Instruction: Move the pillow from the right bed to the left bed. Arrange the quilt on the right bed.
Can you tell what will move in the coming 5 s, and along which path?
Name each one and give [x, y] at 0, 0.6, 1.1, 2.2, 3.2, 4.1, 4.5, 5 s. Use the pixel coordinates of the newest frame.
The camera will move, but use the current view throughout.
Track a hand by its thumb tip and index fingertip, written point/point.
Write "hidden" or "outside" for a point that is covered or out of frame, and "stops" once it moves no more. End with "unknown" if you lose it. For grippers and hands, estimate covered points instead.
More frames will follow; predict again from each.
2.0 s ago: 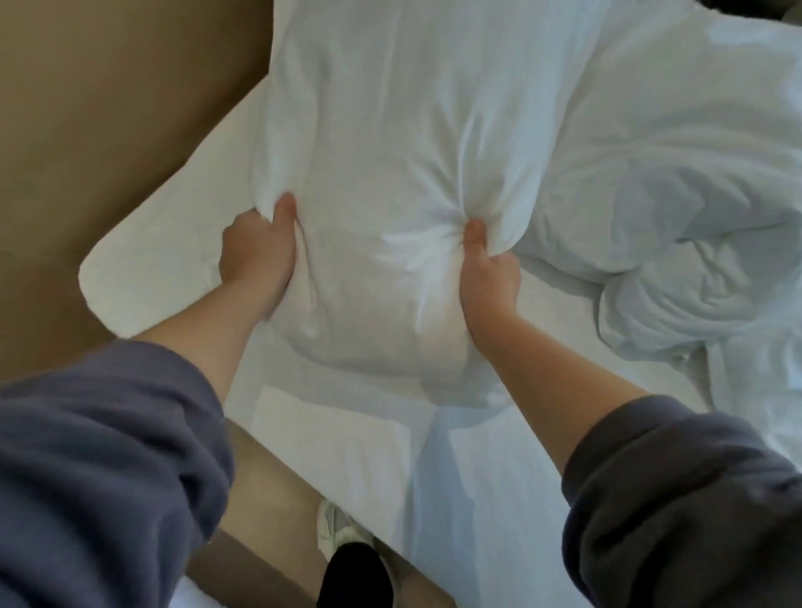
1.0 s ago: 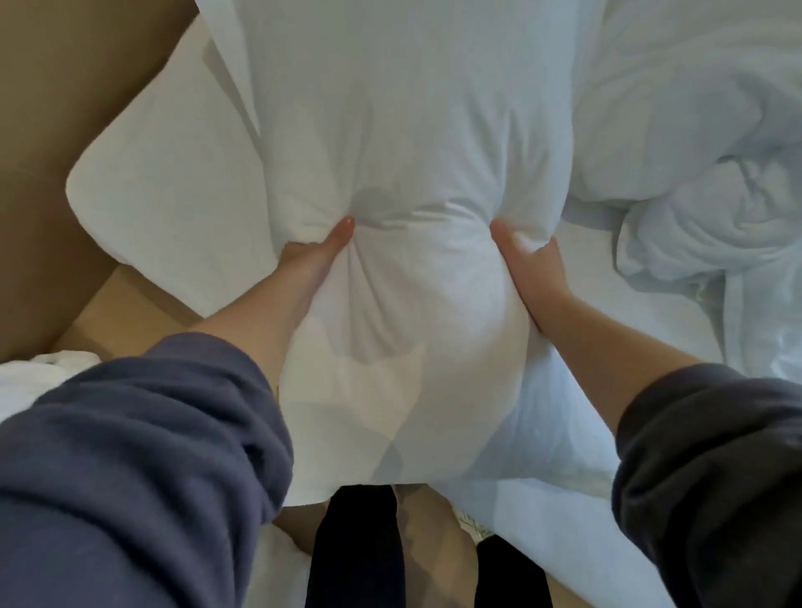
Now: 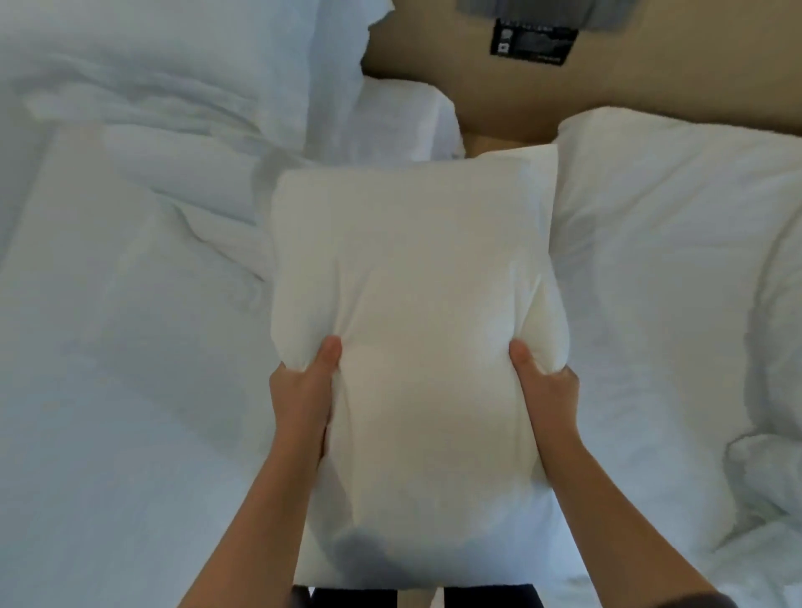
white pillow: [422, 357] [92, 394] [173, 364] hidden hidden hidden hidden hidden
white quilt: [774, 439] [774, 439] [774, 439] [774, 439] outside outside outside outside
left hand: [336, 337]/[319, 340] outside/[13, 460] [200, 384]/[134, 359] [630, 303]/[636, 209] [654, 304]/[702, 270] outside outside/[793, 234] [705, 250]/[697, 233]
right hand: [512, 341]/[521, 354] [115, 305]/[155, 290] [206, 370]/[199, 320] [668, 313]/[732, 276] [798, 380]/outside [798, 344]/outside [760, 393]/[753, 390] [765, 357]/[755, 361]

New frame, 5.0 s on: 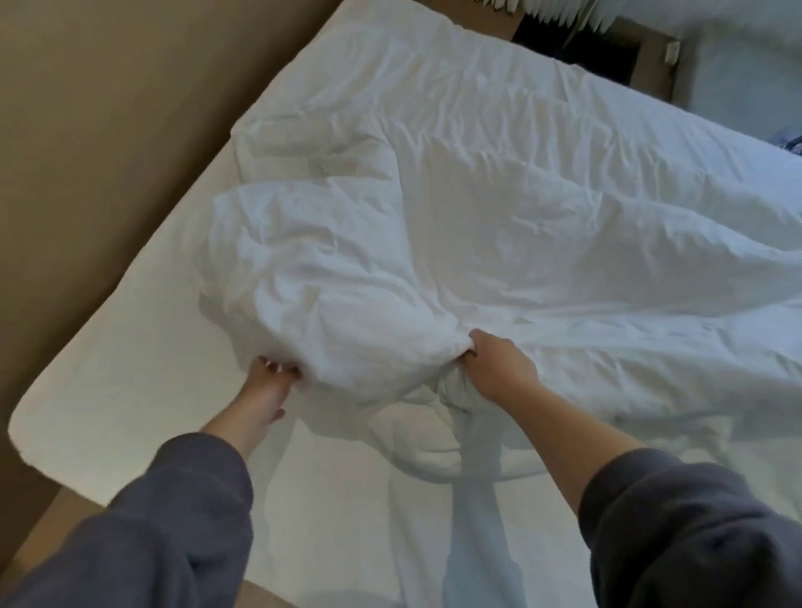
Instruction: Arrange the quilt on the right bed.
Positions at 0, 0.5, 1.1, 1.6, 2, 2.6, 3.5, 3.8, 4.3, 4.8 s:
white quilt: [551, 288] [542, 284] [506, 274] [492, 238] [502, 219] [520, 264] [525, 303] [546, 339] [539, 315] [590, 113]
left hand: [301, 361]/[277, 350] [313, 231]/[291, 214] [300, 308]/[261, 254] [382, 173]/[370, 149] [425, 184]/[418, 167] [441, 148]/[446, 144] [418, 257]/[419, 228] [451, 220]/[481, 190] [409, 250]/[411, 230] outside
right hand: [467, 344]/[471, 352] [490, 321]/[499, 341] [427, 332]/[443, 286] [504, 160]/[519, 131] [519, 198]/[516, 179] [504, 249]/[498, 246] [535, 241]/[529, 211] [532, 311]/[525, 293] [545, 293]/[547, 257] outside

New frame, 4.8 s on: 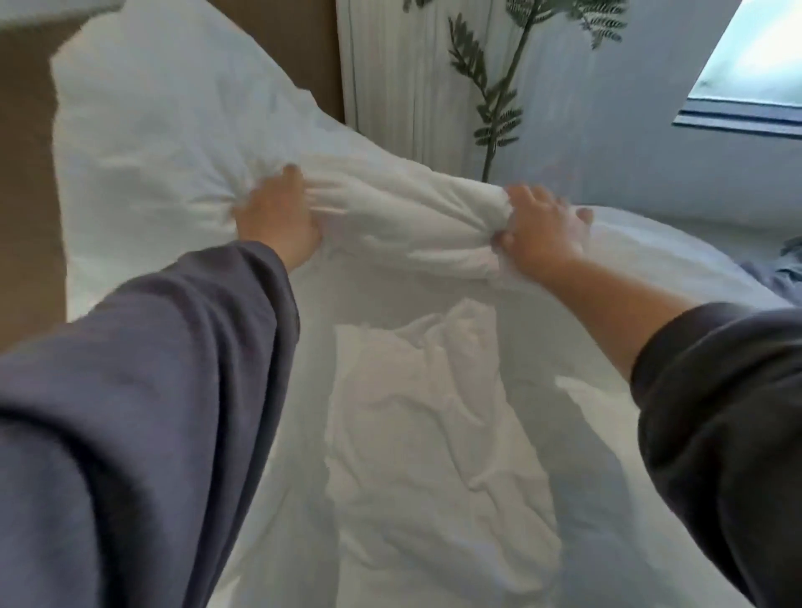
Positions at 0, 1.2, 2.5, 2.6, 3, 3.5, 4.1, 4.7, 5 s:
white quilt: [451, 376] [516, 587] outside outside outside outside outside outside outside
left hand: [314, 220]/[293, 182] outside outside outside outside unknown
right hand: [498, 233]/[508, 196] outside outside outside outside unknown

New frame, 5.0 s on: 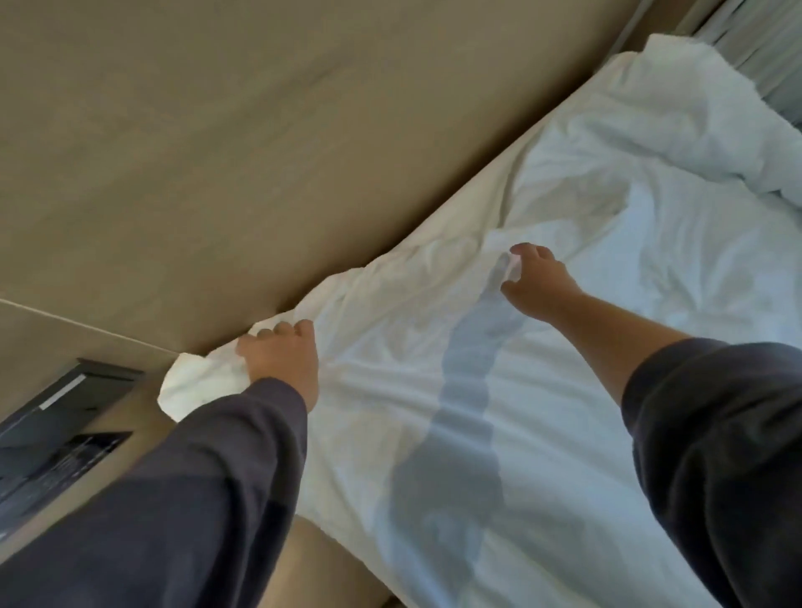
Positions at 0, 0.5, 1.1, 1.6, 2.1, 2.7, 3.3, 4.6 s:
white quilt: [652, 301] [581, 353] [597, 291] [697, 365] [796, 432] outside outside outside
left hand: [299, 371]/[300, 327] [428, 279]/[403, 276] [435, 305]/[410, 266] [502, 430]/[481, 379] [712, 602]/[653, 509] outside outside outside
right hand: [513, 283]/[514, 250] [519, 286]/[522, 236] [426, 280]/[433, 245] [540, 410]/[536, 373] [713, 568]/[704, 520] outside outside outside

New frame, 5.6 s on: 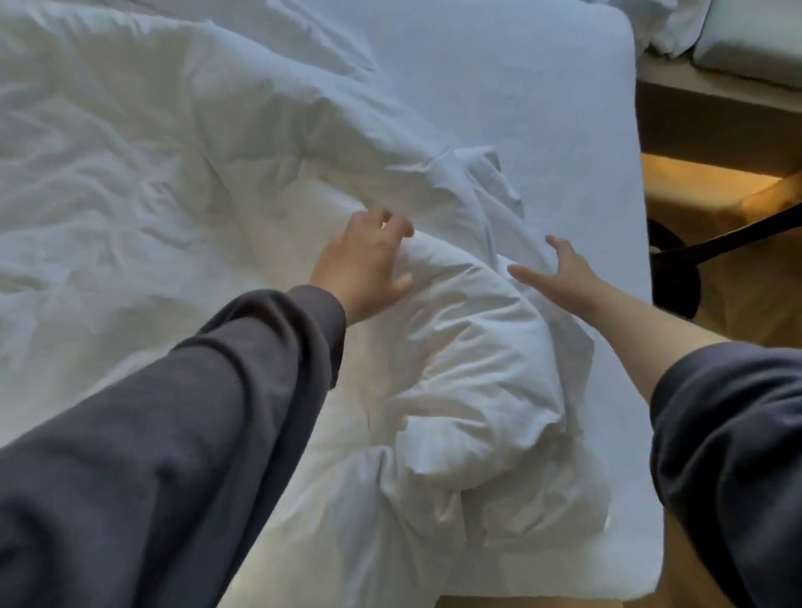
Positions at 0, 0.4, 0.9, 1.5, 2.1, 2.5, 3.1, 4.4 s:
white quilt: [213, 238] [221, 210] [207, 187] [262, 157] [288, 242] [305, 256] [318, 276] [318, 324]
left hand: [410, 271]/[408, 232] [352, 276]/[349, 266] [400, 203]/[401, 197] [458, 251]/[430, 230] [462, 386]/[443, 360] [433, 378]/[429, 357] [450, 456]/[463, 443] [390, 568]/[392, 568]
right hand: [508, 267]/[547, 239] [460, 220]/[526, 185] [539, 80]/[543, 72] [512, 177]/[551, 144] [508, 379]/[492, 387] [638, 397]/[676, 405] [567, 435]/[574, 452] outside/[433, 534]

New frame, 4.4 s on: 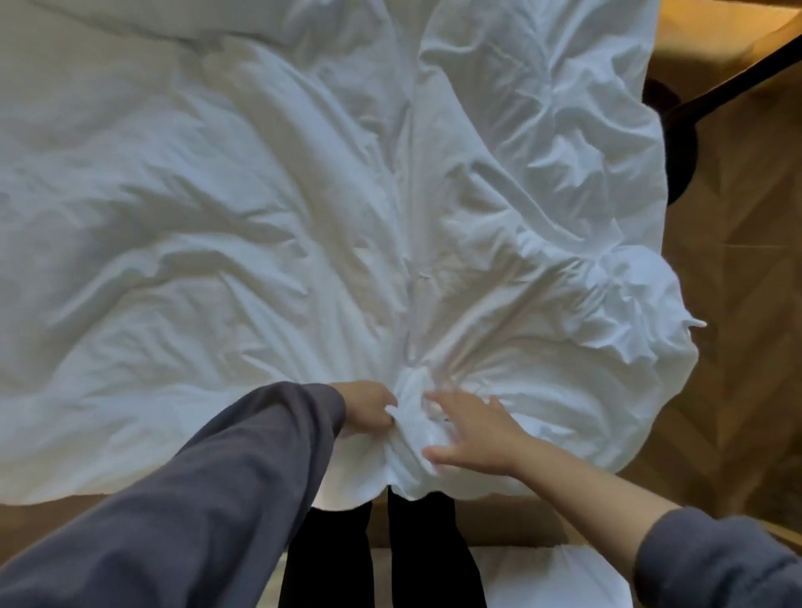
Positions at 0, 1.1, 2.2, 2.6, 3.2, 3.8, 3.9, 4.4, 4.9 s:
white quilt: [288, 201] [276, 139] [276, 139] outside outside outside outside outside outside
left hand: [389, 413]/[392, 416] outside outside outside outside outside outside outside outside
right hand: [426, 448]/[427, 386] outside outside outside outside outside outside outside outside

